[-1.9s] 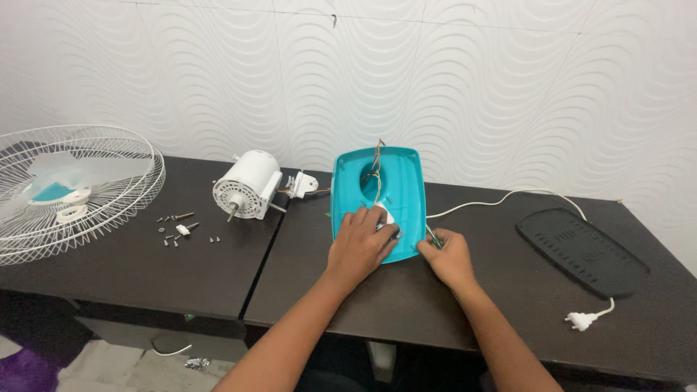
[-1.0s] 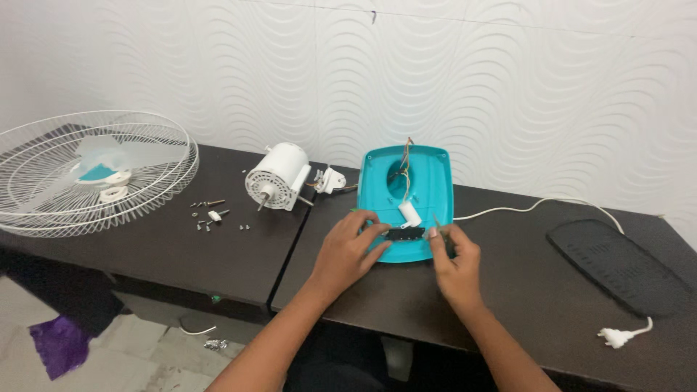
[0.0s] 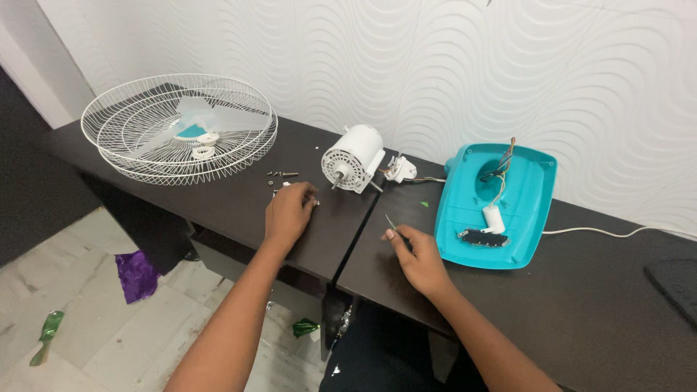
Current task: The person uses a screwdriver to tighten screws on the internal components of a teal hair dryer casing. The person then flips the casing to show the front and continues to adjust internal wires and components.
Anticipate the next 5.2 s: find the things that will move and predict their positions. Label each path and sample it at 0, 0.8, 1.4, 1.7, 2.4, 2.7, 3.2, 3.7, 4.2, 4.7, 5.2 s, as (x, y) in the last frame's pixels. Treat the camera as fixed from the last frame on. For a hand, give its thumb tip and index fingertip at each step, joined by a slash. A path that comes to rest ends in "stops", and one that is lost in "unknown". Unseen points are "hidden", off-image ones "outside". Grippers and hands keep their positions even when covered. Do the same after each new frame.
teal plastic fan base: (497, 206) (497, 206) (510, 198) (508, 199) (506, 201) (506, 201) (506, 200) (504, 199) stops
green-handled screwdriver: (397, 231) (567, 275) (559, 255) (545, 253) (540, 255) (534, 255) (529, 250) (531, 251) (527, 251) (526, 252) (531, 261)
small silver screw: hidden (532, 245) (531, 238) (516, 244) (513, 241) stops
left hand: (314, 202)/(314, 192) (527, 244)/(518, 219) (514, 257)/(526, 228) (494, 247)/(514, 230) (486, 244)/(508, 232) stops
right hand: (389, 233)/(388, 238) (531, 253)/(536, 245) (528, 241)/(531, 238) (516, 247)/(519, 245) (513, 247)/(518, 243) (517, 243)/(521, 238) (514, 245)/(520, 236) (515, 243)/(521, 238) (513, 243)/(519, 241) (512, 246)/(520, 237) (530, 266)/(533, 259)

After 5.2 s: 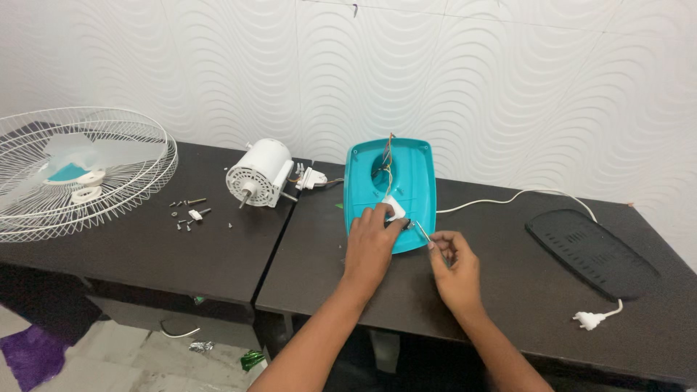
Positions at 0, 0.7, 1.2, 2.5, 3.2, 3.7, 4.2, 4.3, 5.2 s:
left hand: (392, 233)/(406, 219) (398, 232)/(406, 221) (394, 233)/(404, 221) (392, 235)/(406, 221) (356, 204)/(349, 196) (369, 208)/(360, 204) (369, 206)/(363, 208) stops

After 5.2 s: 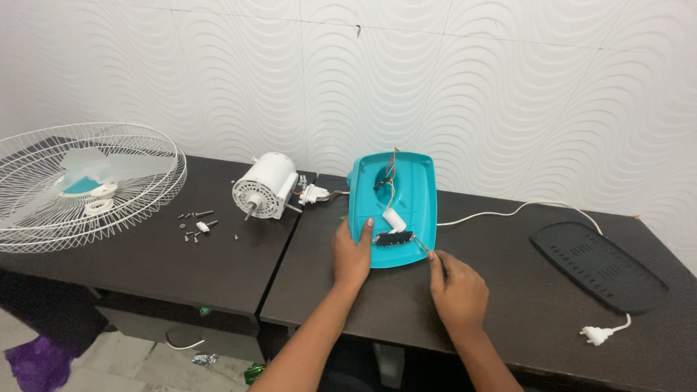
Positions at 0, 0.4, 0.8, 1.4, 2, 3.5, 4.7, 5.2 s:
left hand: (372, 218)/(365, 221) (370, 218)/(365, 221) (371, 219)/(365, 219) (369, 218)/(364, 219) (369, 218)/(364, 221) (365, 220)/(362, 219) (388, 234)/(367, 219) (389, 235)/(367, 219)

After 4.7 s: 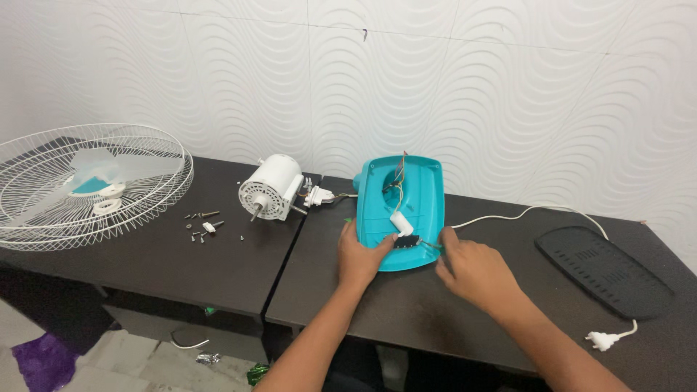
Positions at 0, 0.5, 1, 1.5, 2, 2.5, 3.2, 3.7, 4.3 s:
right hand: (440, 261)/(446, 244) (437, 253)/(452, 254) (443, 255)/(460, 255) (444, 251)/(463, 254) (448, 249)/(460, 246) (450, 251)/(456, 241) (437, 248)/(456, 252) (436, 247)/(453, 253) (447, 254)/(462, 267)

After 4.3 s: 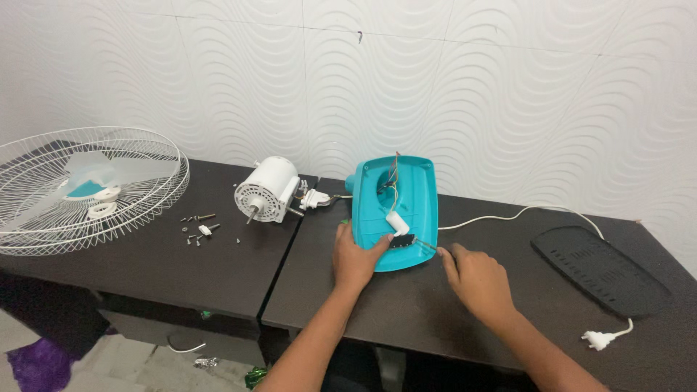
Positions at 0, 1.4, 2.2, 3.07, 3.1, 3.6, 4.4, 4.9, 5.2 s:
green-handled screwdriver: (436, 248) (448, 254) (443, 253) (425, 264) (422, 265) (417, 263) (422, 262) (420, 263) (441, 257)
left hand: (391, 237)/(368, 223) (392, 238)/(375, 231) (396, 242)/(382, 235) (375, 224)/(378, 235) (376, 224)/(377, 235) (386, 237)/(383, 232) (390, 234)/(386, 242) (388, 233)/(387, 240) (382, 226)/(378, 236)
right hand: (441, 253)/(456, 266) (443, 261)/(441, 247) (440, 259)/(440, 250) (417, 263)/(416, 254) (414, 265)/(413, 256) (416, 267)/(411, 256) (422, 264)/(417, 256) (420, 265)/(416, 257) (442, 267)/(434, 252)

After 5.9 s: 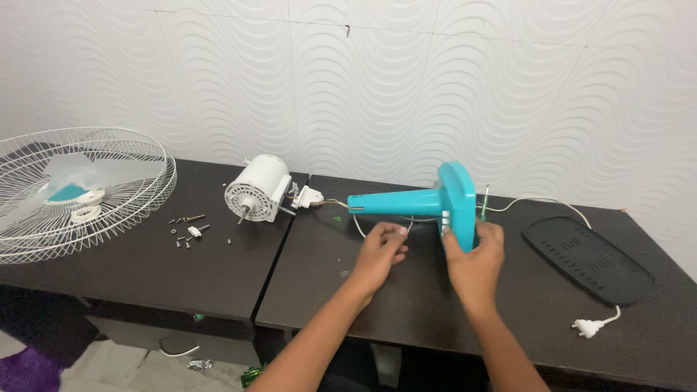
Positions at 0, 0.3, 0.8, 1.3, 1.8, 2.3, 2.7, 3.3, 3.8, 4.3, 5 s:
teal plastic fan base: (449, 204) (446, 207) (428, 202) (424, 203) (410, 199) (410, 197) (409, 196) (405, 197) (402, 201) (409, 200) (402, 206)
green-handled screwdriver: (484, 211) (482, 203) (479, 191) (477, 178) (457, 164) (460, 165) (453, 164) (455, 165) (445, 164) (458, 167) hidden
left hand: (404, 229)/(405, 230) (417, 244)/(417, 246) (413, 226)/(423, 236) (413, 228)/(419, 239) (408, 226)/(413, 235) (406, 220)/(412, 232) (408, 218)/(414, 230) (399, 219)/(410, 230) (403, 225)/(407, 235) (406, 224)/(409, 237) (393, 228)/(401, 239)
right hand: (447, 230)/(467, 219) (457, 226)/(465, 222) (436, 231)/(444, 219) (443, 200)/(464, 180) (414, 216)/(459, 188) (421, 218)/(460, 185) (418, 220)/(455, 184) (420, 216)/(454, 180) (423, 186)/(442, 171) (436, 196)/(454, 178) (415, 199)/(421, 195)

